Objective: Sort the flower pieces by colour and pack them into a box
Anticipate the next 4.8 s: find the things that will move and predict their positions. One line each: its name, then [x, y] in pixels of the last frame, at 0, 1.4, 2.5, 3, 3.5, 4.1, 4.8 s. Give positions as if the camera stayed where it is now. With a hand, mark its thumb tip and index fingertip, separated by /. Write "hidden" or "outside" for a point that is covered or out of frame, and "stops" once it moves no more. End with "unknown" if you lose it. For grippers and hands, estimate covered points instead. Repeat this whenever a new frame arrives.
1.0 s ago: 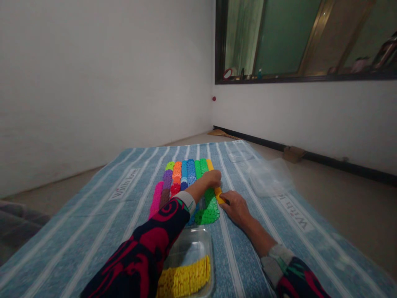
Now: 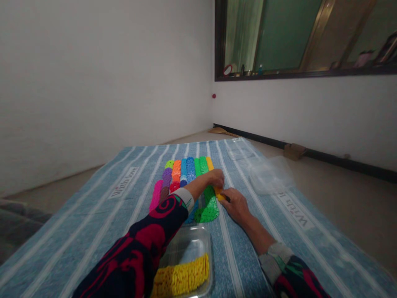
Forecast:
stack of orange-yellow flower pieces: [220, 193] [221, 193] [222, 192] [223, 191] [201, 204] [173, 252] [171, 259]
right hand: [222, 200]/[219, 196] [224, 199]/[222, 193] [222, 196]/[222, 192] [224, 194]/[222, 189] [201, 206]/[201, 202] [182, 249]/[182, 245] [175, 253]/[176, 250]

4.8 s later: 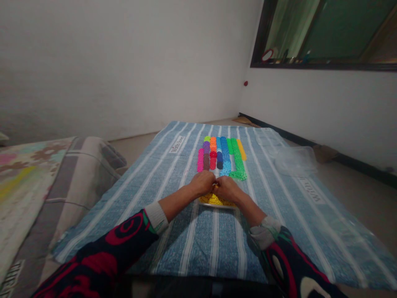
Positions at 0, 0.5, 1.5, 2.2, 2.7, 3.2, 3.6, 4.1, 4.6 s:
left hand: [212, 186]/[212, 186] [208, 189]/[210, 189] [210, 188]/[211, 191] [209, 190]/[209, 193] [202, 175]/[209, 177] [197, 175]/[199, 175] [204, 182]/[205, 180] [205, 182]/[205, 179] [208, 162]/[208, 167]
right hand: [213, 189]/[212, 189] [221, 189]/[213, 185] [221, 189]/[213, 186] [221, 189]/[212, 185] [227, 179]/[221, 175] [250, 173]/[248, 172] [239, 180]/[234, 181] [239, 173]/[234, 174] [247, 166]/[246, 163]

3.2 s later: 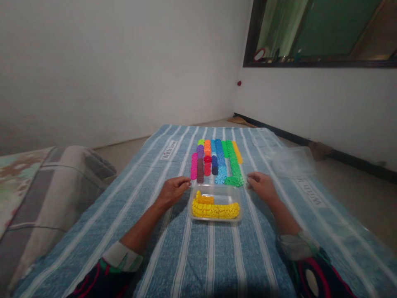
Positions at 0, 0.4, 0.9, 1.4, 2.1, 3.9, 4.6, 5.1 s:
left hand: [191, 184]/[194, 184] [199, 192]/[200, 188] [200, 192]/[200, 188] [202, 170]/[202, 175] [228, 147]/[234, 146] [236, 151]/[237, 151] stops
right hand: [248, 179]/[245, 178] [237, 188]/[231, 190] [236, 180]/[231, 182] [245, 170]/[243, 167] [237, 163]/[237, 160] [237, 160]/[237, 157] stops

